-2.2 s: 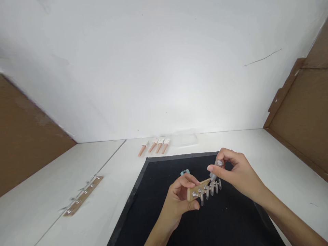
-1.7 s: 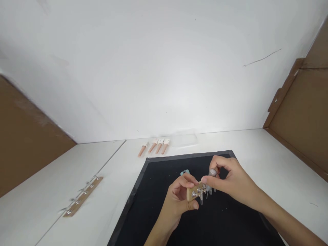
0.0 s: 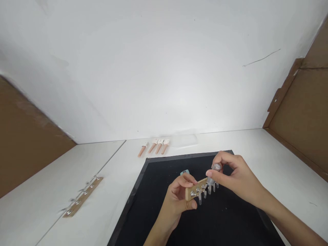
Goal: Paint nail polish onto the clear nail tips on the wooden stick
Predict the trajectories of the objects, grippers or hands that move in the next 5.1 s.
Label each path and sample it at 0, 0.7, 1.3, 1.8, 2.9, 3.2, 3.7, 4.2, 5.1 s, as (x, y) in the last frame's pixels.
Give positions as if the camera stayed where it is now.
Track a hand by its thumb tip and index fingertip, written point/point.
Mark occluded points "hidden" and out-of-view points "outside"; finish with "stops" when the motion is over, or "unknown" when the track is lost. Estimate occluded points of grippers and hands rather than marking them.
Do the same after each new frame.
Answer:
left hand: (198, 205)/(191, 189) (198, 205)/(190, 188) (197, 206)/(189, 188) (197, 205)/(190, 186) (194, 208)/(187, 189) (194, 206)/(188, 187) (196, 206)/(189, 187) (194, 206)/(188, 189) (190, 207)/(185, 189)
right hand: (206, 171)/(218, 176) (204, 171)/(218, 176) (202, 176)/(217, 178) (202, 174)/(216, 179) (208, 165)/(216, 171) (205, 174)/(215, 177) (204, 173)/(215, 176) (205, 168)/(215, 174) (208, 164)/(216, 171)

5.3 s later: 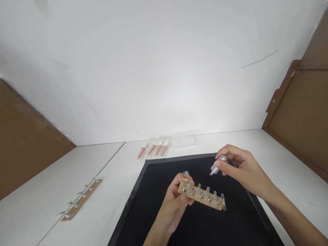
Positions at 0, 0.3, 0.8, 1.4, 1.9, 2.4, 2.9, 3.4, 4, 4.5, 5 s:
wooden stick with clear nail tips: (201, 196) (203, 199) (206, 199) (204, 200) (203, 202) (205, 199) (204, 202) (204, 203) (203, 205) (204, 199) (203, 190)
nail polish brush with silver cap: (218, 165) (210, 170) (207, 172) (208, 171) (209, 168) (207, 174) (209, 172) (211, 169) (213, 168) (215, 167) (227, 166)
left hand: (186, 195)/(187, 184) (184, 183)/(190, 181) (184, 181)/(191, 177) (183, 181)/(189, 175) (179, 183)/(186, 176) (185, 183)/(189, 178) (183, 187)/(187, 181) (182, 190)/(185, 181) (181, 192)/(184, 183) (184, 193)/(185, 184) (193, 210)/(187, 193)
right hand: (213, 162)/(216, 165) (212, 169)/(208, 169) (210, 172)/(204, 174) (211, 171)/(205, 174) (212, 167)/(208, 170) (211, 173)/(204, 178) (212, 170)/(206, 173) (213, 168)/(208, 171) (215, 167)/(210, 170) (220, 166)/(214, 170) (231, 155)/(226, 167)

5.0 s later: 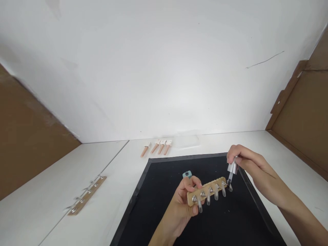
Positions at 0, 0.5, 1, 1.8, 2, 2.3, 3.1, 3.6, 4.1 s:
nail polish brush with silver cap: (232, 168) (220, 181) (226, 177) (219, 181) (220, 183) (217, 185) (217, 178) (217, 185) (216, 182)
left hand: (198, 210)/(192, 193) (199, 210)/(192, 189) (198, 211)/(191, 191) (201, 205)/(195, 186) (202, 204)/(196, 186) (204, 203)/(198, 186) (203, 210)/(197, 190) (203, 208)/(198, 187) (205, 210)/(200, 189)
right hand: (236, 157)/(231, 169) (219, 186)/(216, 178) (218, 176)/(223, 178) (218, 187)/(212, 184) (215, 186)/(212, 187) (210, 192)/(209, 190) (212, 183)/(210, 182) (211, 192)/(212, 191) (209, 186)/(210, 189)

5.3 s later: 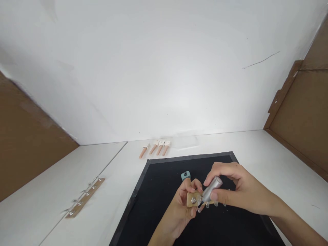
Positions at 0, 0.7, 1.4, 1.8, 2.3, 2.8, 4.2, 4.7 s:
wooden stick with clear nail tips: (206, 199) (207, 200) (207, 201) (207, 200) (207, 205) (207, 210) stops
nail polish brush with silver cap: (211, 190) (210, 187) (211, 181) (211, 187) (212, 178) (214, 175) (214, 189) (214, 190)
left hand: (196, 215)/(192, 193) (195, 216)/(191, 194) (194, 219)/(190, 197) (195, 216)/(191, 193) (192, 217)/(190, 196) (184, 203)/(189, 190) (186, 197)/(193, 187) (187, 196)/(194, 187)
right hand: (207, 196)/(205, 193) (205, 191)/(204, 189) (207, 183)/(205, 182) (204, 189)/(206, 191) (208, 178)/(207, 179) (211, 177)/(208, 176) (210, 187)/(214, 191) (209, 188)/(212, 191)

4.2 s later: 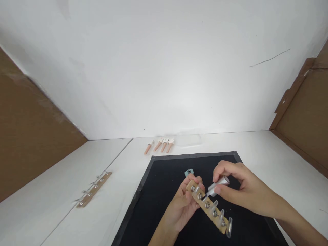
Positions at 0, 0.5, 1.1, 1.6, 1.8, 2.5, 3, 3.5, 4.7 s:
wooden stick with clear nail tips: (208, 206) (209, 206) (208, 206) (208, 206) (207, 206) (207, 207) (206, 209) (205, 209) (202, 202)
left hand: (189, 193)/(196, 184) (190, 193)/(196, 184) (189, 193)/(195, 184) (188, 195)/(194, 184) (188, 194)/(194, 184) (185, 196)/(192, 185) (185, 198)/(191, 185) (182, 196)/(189, 184) (184, 205)/(194, 189)

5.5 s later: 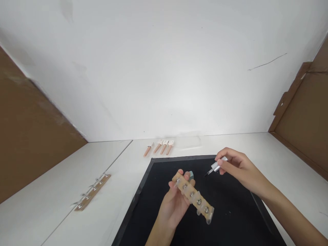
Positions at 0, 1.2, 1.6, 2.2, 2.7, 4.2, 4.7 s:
wooden stick with clear nail tips: (193, 196) (181, 183) (181, 183) (191, 191) (199, 197) (200, 201) (199, 201)
nail polish brush with silver cap: (218, 165) (202, 171) (202, 171) (230, 152) (216, 184) stops
left hand: (172, 180)/(180, 173) (162, 170)/(169, 163) (162, 170)/(169, 163) (176, 179)/(182, 173) (184, 197)/(191, 186) (184, 205)/(193, 190) (182, 206)/(191, 190)
right hand: (216, 160)/(217, 165) (199, 170)/(197, 166) (200, 169)/(198, 165) (227, 147)/(227, 152) (210, 179)/(214, 187) (206, 184)/(211, 192) (209, 182)/(214, 189)

